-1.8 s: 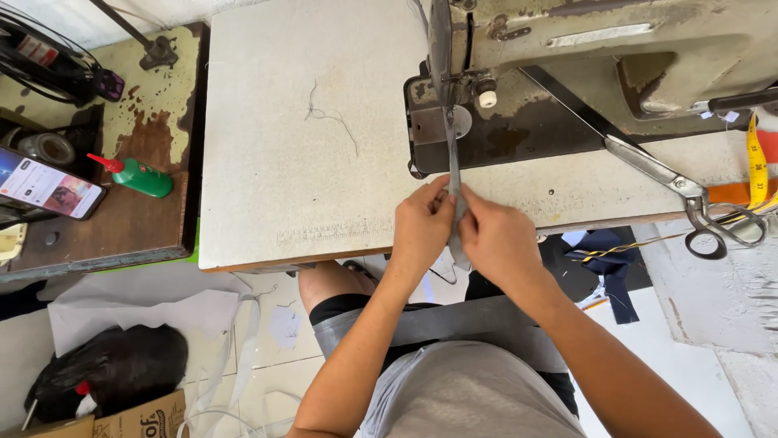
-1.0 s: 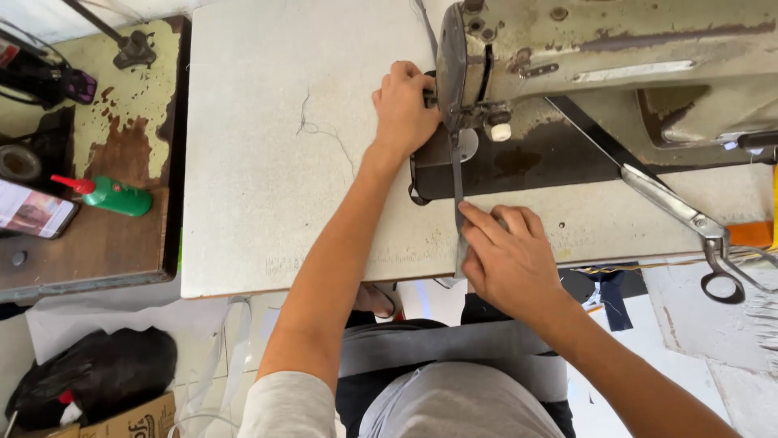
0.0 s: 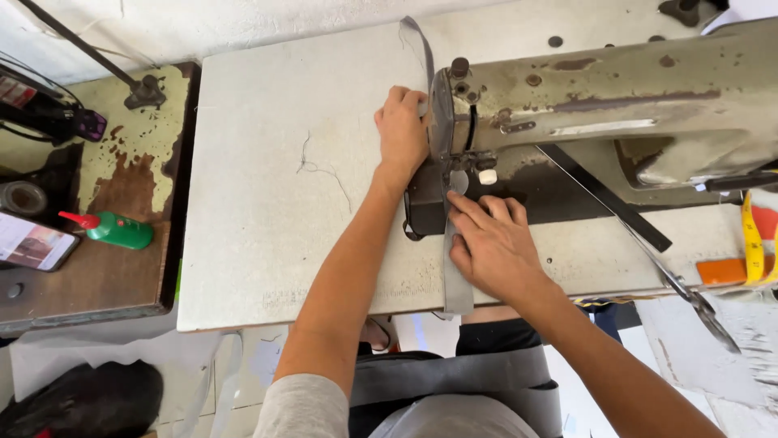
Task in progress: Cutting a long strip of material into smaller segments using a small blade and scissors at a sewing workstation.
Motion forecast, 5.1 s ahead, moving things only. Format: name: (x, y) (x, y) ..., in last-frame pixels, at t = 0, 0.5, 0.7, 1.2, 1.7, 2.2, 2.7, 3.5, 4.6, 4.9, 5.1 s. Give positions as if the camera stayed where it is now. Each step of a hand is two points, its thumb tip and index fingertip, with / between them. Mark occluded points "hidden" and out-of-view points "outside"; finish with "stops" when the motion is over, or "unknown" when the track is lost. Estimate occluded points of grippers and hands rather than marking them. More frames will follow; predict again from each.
long grey fabric strip: (451, 201) (449, 234) (449, 234) (440, 227) (443, 239) (449, 230) (450, 222) (446, 222) (449, 232) (449, 226) (449, 220)
large metal tailor's scissors: (688, 296) (649, 246) (598, 208) (601, 179) stops
left hand: (425, 111)/(424, 105) (424, 270)/(419, 255) (434, 264)/(424, 255) (437, 258)/(440, 258) (440, 277)/(442, 256) (444, 261)/(450, 250) (430, 211)/(442, 189) (431, 213)/(441, 189) (449, 277)/(454, 246) (427, 220)/(437, 203) (428, 210)/(441, 186)
right hand: (459, 238)/(453, 214) (641, 251)/(651, 228) (590, 191)/(593, 172) (460, 261)/(466, 240) (458, 295)/(450, 264) (464, 290)/(459, 279) (466, 278)/(459, 264) (455, 242)/(455, 231) (460, 289)/(455, 272) (461, 285)/(456, 268) (460, 273)/(456, 256)

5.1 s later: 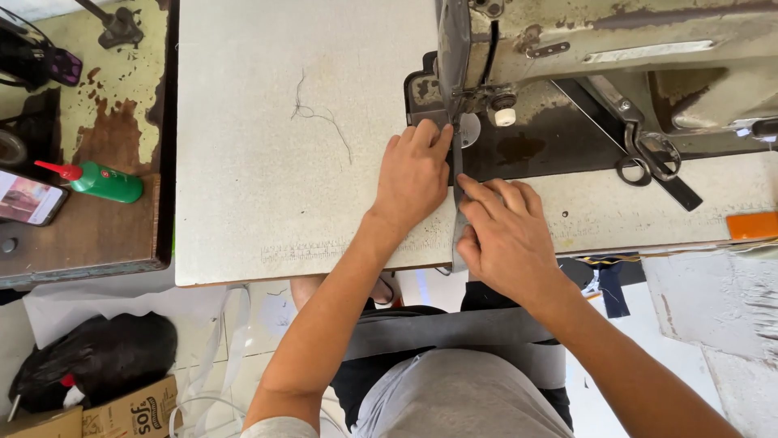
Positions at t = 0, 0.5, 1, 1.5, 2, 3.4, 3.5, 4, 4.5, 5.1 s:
long grey fabric strip: (458, 168) (455, 177) (458, 185) (458, 181) (456, 165) (458, 179) (456, 178) (455, 171) (454, 179) (456, 198)
left hand: (435, 156)/(451, 129) (438, 158)/(452, 128) (448, 205)/(443, 176) (455, 226)/(462, 194) (435, 155)/(451, 127) (450, 213)/(461, 200) (437, 179)/(448, 163) (436, 161)/(450, 128) (439, 174)/(451, 143) (452, 223)/(455, 196)
right hand: (468, 225)/(464, 207) (462, 191)/(461, 172) (464, 220)/(471, 182) (469, 243)/(463, 221) (468, 217)/(464, 200) (465, 239)/(465, 226) (466, 238)/(463, 223) (462, 210)/(461, 194) (457, 193)/(456, 163) (467, 244)/(461, 214)

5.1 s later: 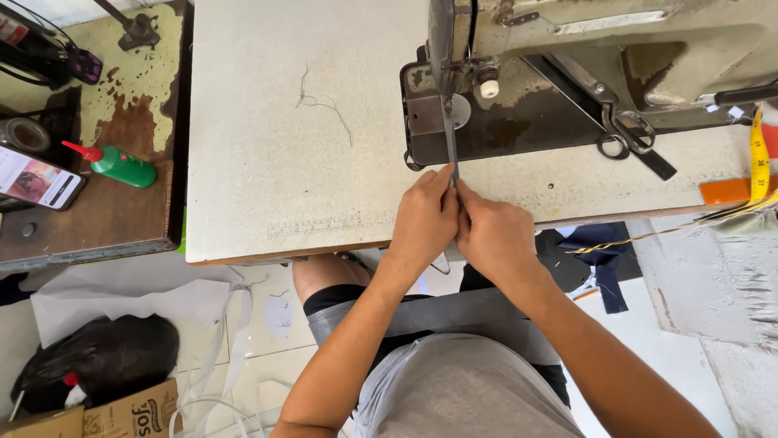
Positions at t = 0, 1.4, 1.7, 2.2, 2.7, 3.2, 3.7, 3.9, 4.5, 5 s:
long grey fabric strip: (453, 167) (451, 153) (455, 154) (453, 155) (454, 146) (454, 138) (452, 157) (452, 150) (455, 162) (453, 143)
left hand: (451, 189)/(453, 165) (433, 138)/(447, 110) (445, 175)/(439, 148) (448, 194)/(454, 167) (436, 150)/(442, 135) (433, 135)/(445, 104) (434, 137)/(444, 103) (436, 145)/(446, 114) (450, 187)/(448, 162) (450, 198)/(458, 174)
right hand: (465, 209)/(459, 182) (460, 160)/(456, 136) (462, 182)/(469, 151) (468, 220)/(456, 179) (465, 202)/(463, 192) (464, 182)/(463, 173) (457, 158)/(460, 148) (460, 155)/(457, 133) (466, 201)/(459, 172) (464, 209)/(463, 196)

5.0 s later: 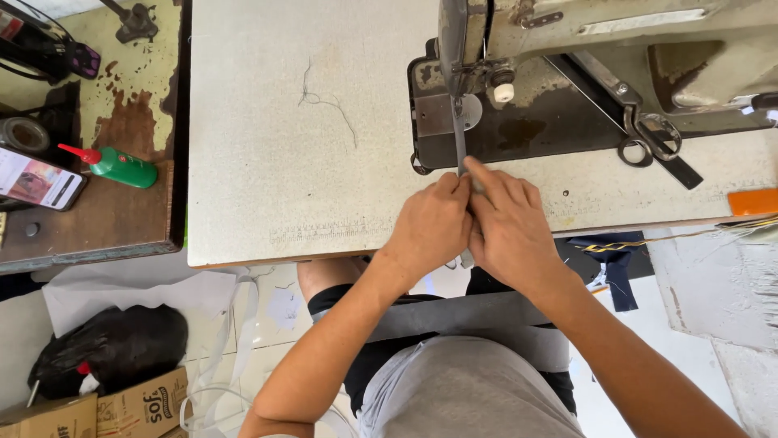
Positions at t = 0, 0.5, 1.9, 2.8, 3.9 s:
left hand: (458, 210)/(466, 184) (439, 142)/(455, 112) (457, 205)/(463, 175) (439, 147)/(452, 114) (456, 192)/(461, 166)
right hand: (472, 222)/(471, 208) (471, 198)/(469, 179) (471, 219)/(466, 206) (466, 179)/(467, 166) (469, 208)/(462, 191)

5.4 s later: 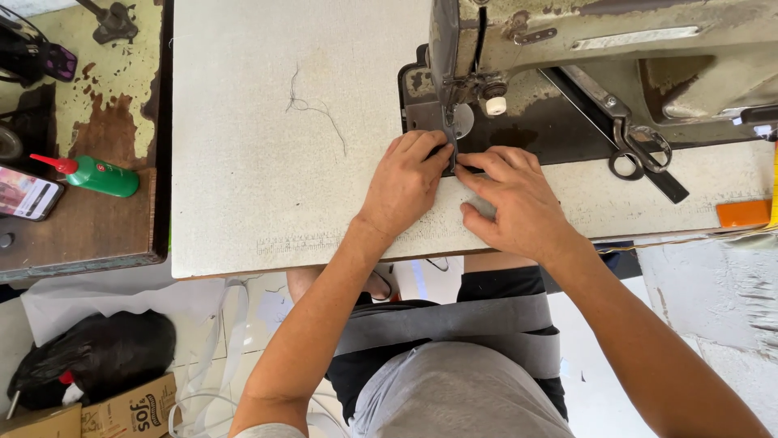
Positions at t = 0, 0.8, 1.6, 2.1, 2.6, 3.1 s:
long grey fabric strip: (451, 139) (449, 144) (448, 137) (449, 138) (447, 131) (449, 122)
left hand: (443, 159)/(451, 149) (437, 165)/(446, 151) (443, 185)/(452, 163) (443, 188)/(452, 164) (437, 178)/(449, 153) (436, 164)/(448, 134)
right hand: (466, 206)/(455, 175) (469, 199)/(453, 165) (467, 201)/(452, 159) (466, 200)/(453, 163) (461, 190)/(452, 146) (458, 174)/(453, 131)

